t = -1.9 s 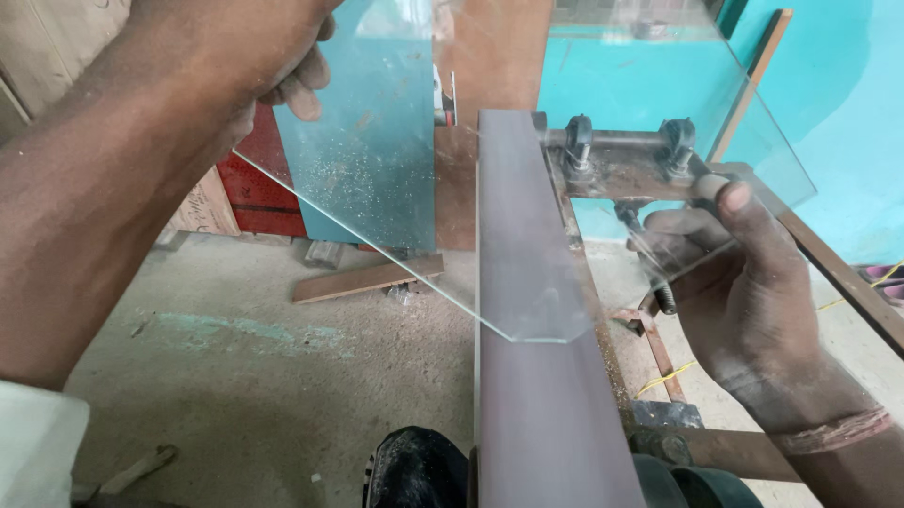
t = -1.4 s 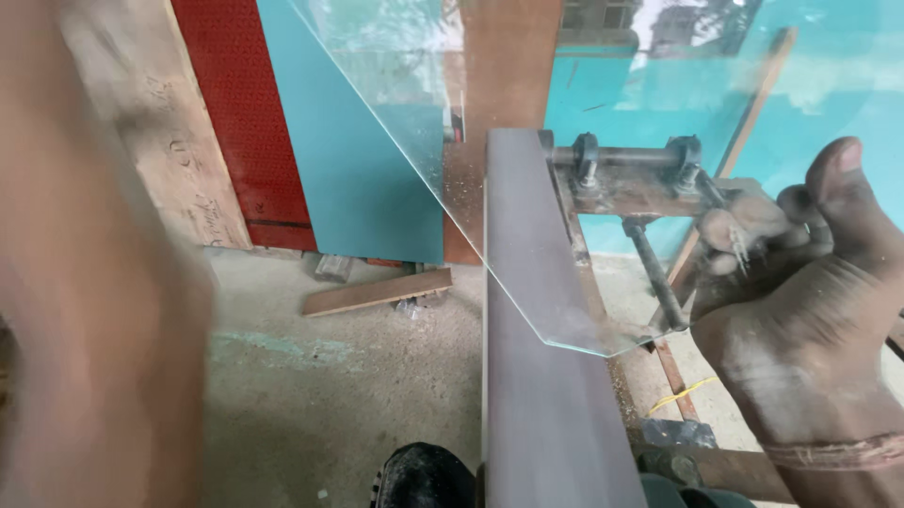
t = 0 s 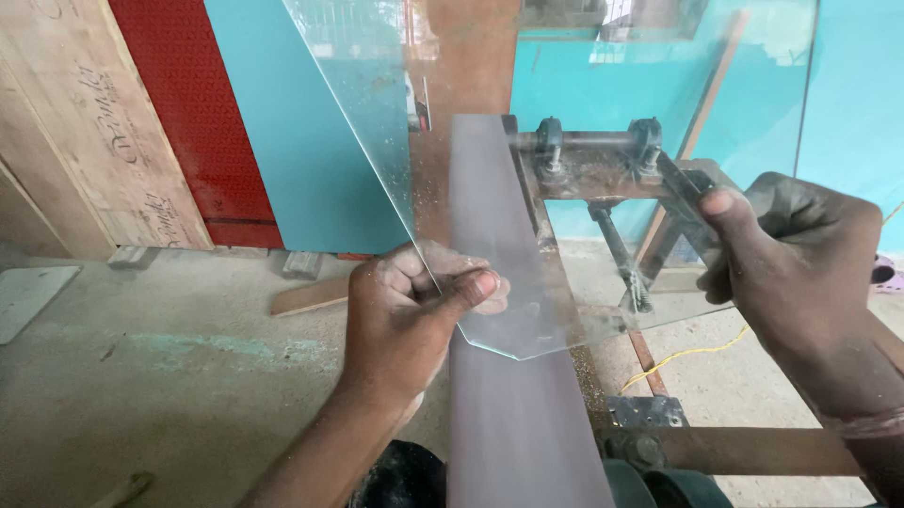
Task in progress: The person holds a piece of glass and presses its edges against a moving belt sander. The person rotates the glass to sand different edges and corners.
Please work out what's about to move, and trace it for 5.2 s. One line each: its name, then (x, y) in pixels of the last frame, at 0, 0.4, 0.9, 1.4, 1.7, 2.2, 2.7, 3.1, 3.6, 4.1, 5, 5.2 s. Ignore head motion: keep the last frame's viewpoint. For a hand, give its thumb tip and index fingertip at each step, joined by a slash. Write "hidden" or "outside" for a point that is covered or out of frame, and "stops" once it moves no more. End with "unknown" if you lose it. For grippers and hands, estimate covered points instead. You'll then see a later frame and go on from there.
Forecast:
clear glass pane with cut corners: (572, 134) (560, 132) (507, 123) (510, 123) (519, 124) (532, 126) (542, 130) (565, 133) (508, 130) (474, 134) (452, 131) (454, 130)
left hand: (491, 277)/(486, 269) (490, 282)/(484, 276) (469, 294)/(463, 286) (473, 294)/(467, 287) (477, 288)/(471, 286) (484, 288)/(479, 285) (486, 287)/(482, 283) (488, 285)/(482, 281) (472, 291)/(467, 285) (463, 298)/(454, 294) (464, 302)/(458, 300) (466, 303)/(461, 301)
right hand: (710, 194)/(719, 246) (738, 196)/(743, 257) (712, 178)/(720, 237) (720, 177)/(721, 241) (729, 180)/(728, 251) (733, 191)/(735, 262) (734, 201)/(740, 267) (738, 212)/(738, 279) (714, 184)/(726, 251) (682, 161)/(711, 224) (660, 153)/(688, 207) (671, 162)/(697, 212)

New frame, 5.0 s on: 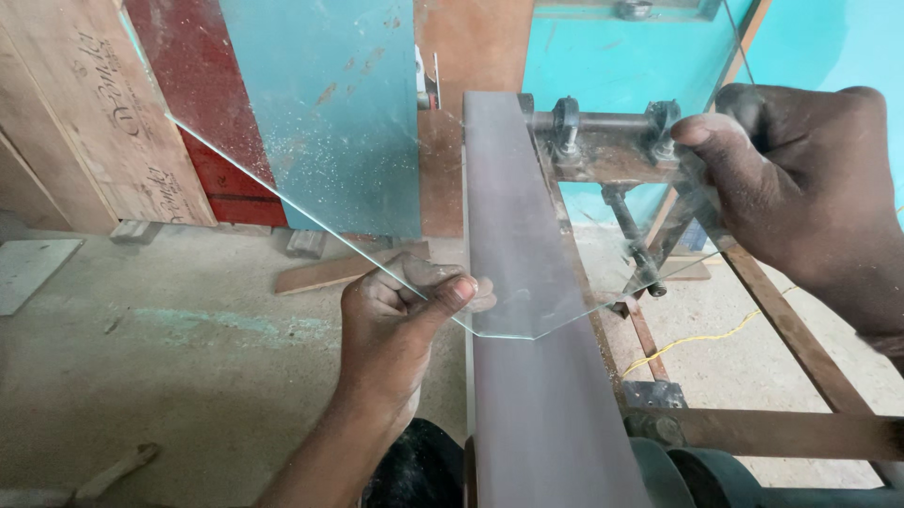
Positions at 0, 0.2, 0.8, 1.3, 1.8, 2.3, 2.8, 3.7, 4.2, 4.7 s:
clear glass pane with cut corners: (459, 106) (461, 105) (477, 114) (477, 121) (479, 115) (481, 106) (500, 101) (513, 92) stops
left hand: (470, 284)/(463, 282) (471, 285)/(466, 283) (472, 285)/(466, 282) (478, 289)/(471, 286) (472, 290)/(468, 278) (473, 290)/(468, 283) (479, 294)/(475, 286) (499, 247)/(494, 243) (470, 205)/(464, 201) (466, 160)/(483, 175)
right hand: (678, 130)/(702, 187) (688, 139)/(712, 193) (701, 161)/(731, 200) (675, 192)/(653, 212) (681, 185)/(675, 201) (638, 269)/(644, 255) (641, 287)/(642, 270) (630, 215)/(657, 223) (626, 188)/(636, 193) (625, 185)/(628, 187)

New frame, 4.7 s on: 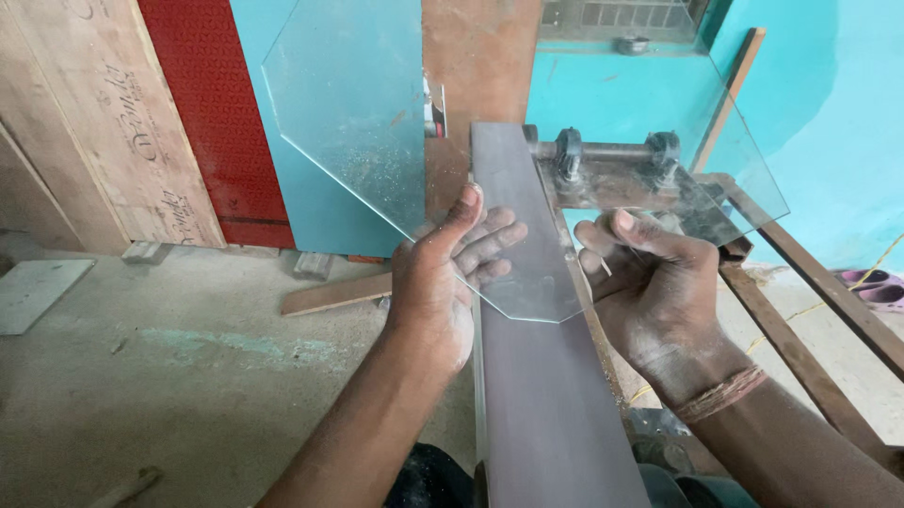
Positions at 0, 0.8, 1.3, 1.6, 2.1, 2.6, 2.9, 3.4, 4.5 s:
clear glass pane with cut corners: (516, 127) (503, 122) (489, 124) (487, 125) (493, 121) (489, 124) stops
left hand: (468, 191)/(485, 203) (454, 194)/(470, 223) (448, 198)/(458, 235) (448, 199)/(458, 234) (445, 188)/(466, 211) stops
right hand: (622, 214)/(625, 216) (616, 226)/(626, 231) (610, 224)/(624, 237) (611, 226)/(625, 242) (598, 214)/(596, 220) (601, 221)/(605, 226) (601, 224)/(606, 232) stops

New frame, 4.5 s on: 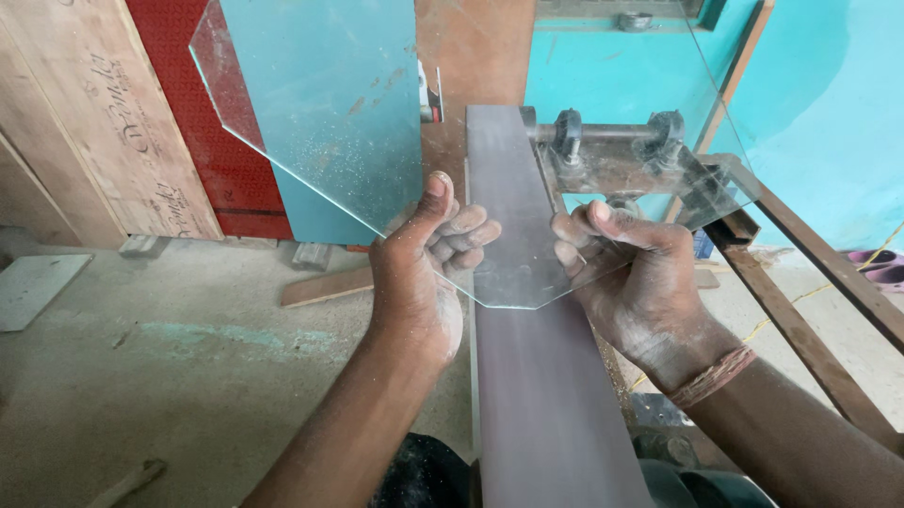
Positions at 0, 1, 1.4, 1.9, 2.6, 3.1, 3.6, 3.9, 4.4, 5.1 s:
right hand: (598, 205)/(601, 217) (605, 211)/(611, 228) (608, 211)/(615, 232) (606, 215)/(614, 231) (594, 207)/(595, 214) stops

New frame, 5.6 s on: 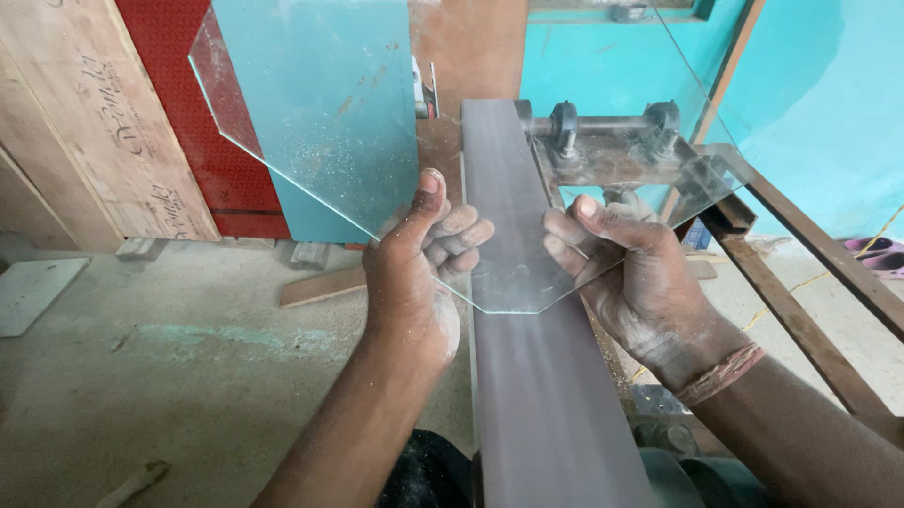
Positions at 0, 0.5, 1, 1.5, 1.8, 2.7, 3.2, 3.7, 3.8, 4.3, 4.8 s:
clear glass pane with cut corners: (469, 106) (472, 111) (469, 109) (467, 110) (467, 110) (466, 118) (467, 113) (464, 121) (462, 123) (462, 126) (459, 129)
left hand: (429, 176)/(449, 196) (431, 172)/(452, 192) (427, 172)/(453, 194) (424, 175)/(449, 193) (424, 175)/(448, 199) (418, 180)/(437, 208) (422, 174)/(441, 206) (417, 195)/(434, 220) (416, 196)/(432, 222) (415, 205)/(435, 230) (415, 212)/(436, 229)
right hand: (587, 206)/(583, 210) (585, 211)/(585, 211) (586, 208)/(586, 210) (586, 210)/(588, 210) (584, 212)/(587, 213) (584, 207)/(581, 208) (586, 202)/(579, 206) (594, 217)/(596, 219) (594, 218)/(600, 221) (594, 221)/(612, 230) (597, 227)/(601, 226)

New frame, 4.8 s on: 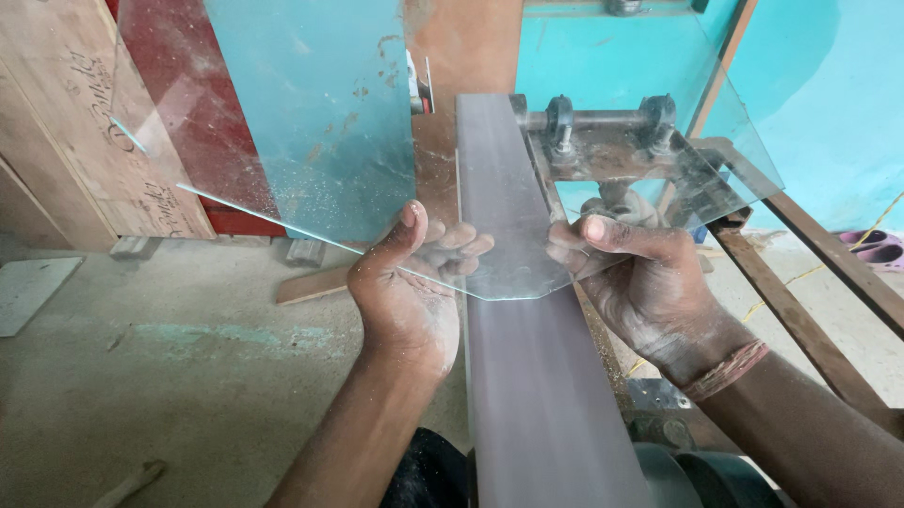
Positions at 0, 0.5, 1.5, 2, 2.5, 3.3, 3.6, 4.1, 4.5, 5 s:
clear glass pane with cut corners: (449, 123) (456, 112) (459, 105) (460, 103) (456, 104) (456, 102) (458, 104) (451, 107) (449, 111) (453, 95)
left hand: (405, 207)/(428, 224) (408, 184)/(423, 218) (424, 170)/(439, 190) (425, 169)/(440, 195) (423, 173)/(436, 198) (424, 168)/(435, 191) (424, 168)/(435, 193) (415, 172)/(431, 195) (408, 180)/(423, 208) (407, 158)/(423, 183)
right hand: (591, 220)/(595, 220) (588, 208)/(585, 213) (588, 204)/(580, 208) (592, 212)/(585, 211) (591, 211)/(583, 214) (585, 205)/(575, 211) (581, 205)/(575, 209) (583, 211)/(576, 213) (581, 212)/(570, 214) (580, 192)/(578, 194)

